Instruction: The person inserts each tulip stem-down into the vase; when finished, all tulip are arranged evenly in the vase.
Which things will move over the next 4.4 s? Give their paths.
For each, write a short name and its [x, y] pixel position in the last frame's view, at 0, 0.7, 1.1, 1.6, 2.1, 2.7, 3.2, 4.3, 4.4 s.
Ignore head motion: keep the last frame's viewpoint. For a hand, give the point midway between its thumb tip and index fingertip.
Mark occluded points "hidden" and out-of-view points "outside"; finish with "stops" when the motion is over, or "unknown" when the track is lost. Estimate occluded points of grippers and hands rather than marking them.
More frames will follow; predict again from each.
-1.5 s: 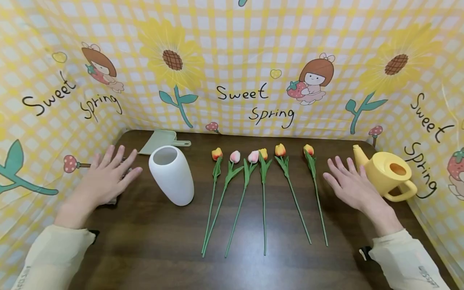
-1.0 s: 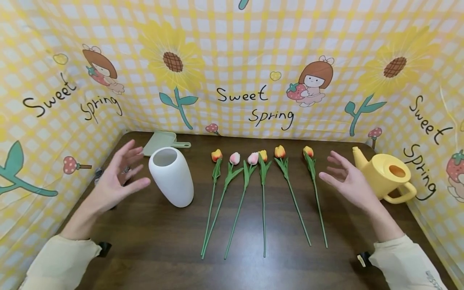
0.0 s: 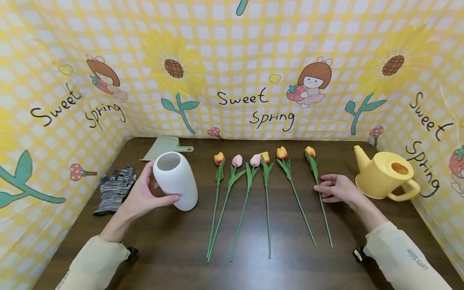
yellow-orange tulip: [318, 185] [319, 185] [319, 186] [322, 186] [322, 187] [315, 180] [304, 170] [272, 140] [268, 137]
right hand: [308, 181] [306, 183] [307, 184] [309, 186] [312, 187] [305, 181] [296, 174] [264, 142] [258, 140]

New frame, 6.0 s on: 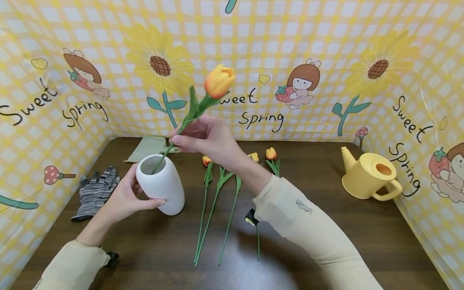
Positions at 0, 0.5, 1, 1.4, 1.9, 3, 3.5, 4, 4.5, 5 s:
yellow-orange tulip: [179, 131] [153, 134] [142, 140] [139, 143] [140, 147] [146, 157] stops
right hand: [168, 138] [147, 143] [140, 147] [137, 150] [138, 155] [148, 147] [213, 150] [269, 172] [282, 183] [276, 185]

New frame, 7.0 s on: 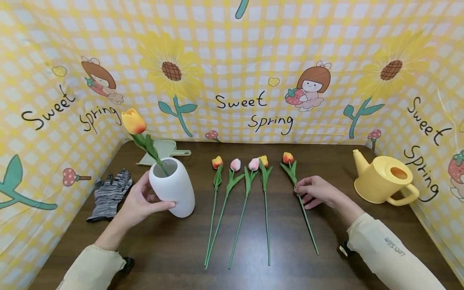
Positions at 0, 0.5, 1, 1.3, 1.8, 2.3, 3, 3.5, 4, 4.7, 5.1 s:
yellow-orange tulip: [297, 188] [299, 186] [301, 183] [302, 180] [303, 178] [299, 173] [287, 161] [275, 152] [258, 135] [221, 132] [206, 133]
right hand: [286, 189] [288, 188] [291, 186] [293, 185] [293, 182] [290, 175] [278, 162] [263, 153] [245, 135] [208, 138] [195, 138]

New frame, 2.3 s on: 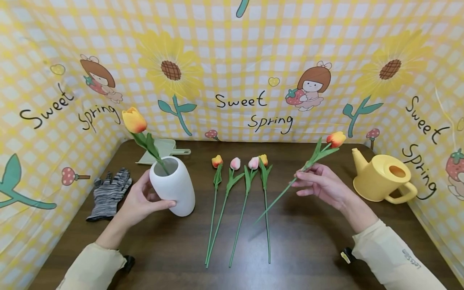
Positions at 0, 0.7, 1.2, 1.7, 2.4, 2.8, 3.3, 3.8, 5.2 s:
yellow-orange tulip: [301, 172] [289, 160] [278, 150] [260, 133] [224, 132] [208, 132] [187, 135] [176, 134] [155, 148]
right hand: [290, 174] [278, 160] [264, 152] [246, 134] [209, 136] [196, 137] [176, 144] [167, 143] [151, 151]

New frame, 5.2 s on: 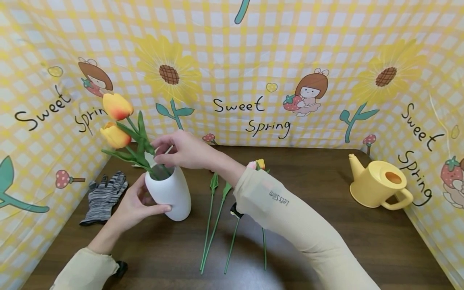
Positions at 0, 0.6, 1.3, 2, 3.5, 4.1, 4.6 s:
yellow-orange tulip: [152, 151] [156, 162] stops
yellow-orange tulip: [261, 167] [261, 167] [261, 167] [261, 167] [263, 193] stops
right hand: [148, 154] [148, 149] [169, 135] [244, 166] [251, 197] [251, 201] [252, 201]

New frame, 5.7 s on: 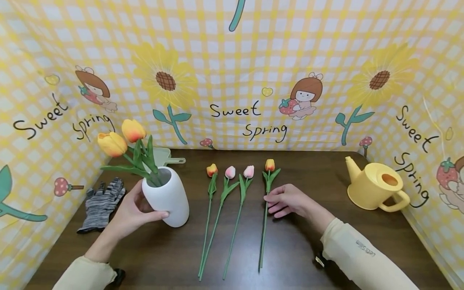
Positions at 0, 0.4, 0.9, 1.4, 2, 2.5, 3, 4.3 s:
yellow-orange tulip: [268, 196] [273, 187] [286, 181] [291, 181] [289, 174] [278, 160] [248, 142] [180, 155]
right hand: [257, 198] [261, 190] [276, 185] [279, 186] [275, 177] [267, 162] [234, 144] [172, 159]

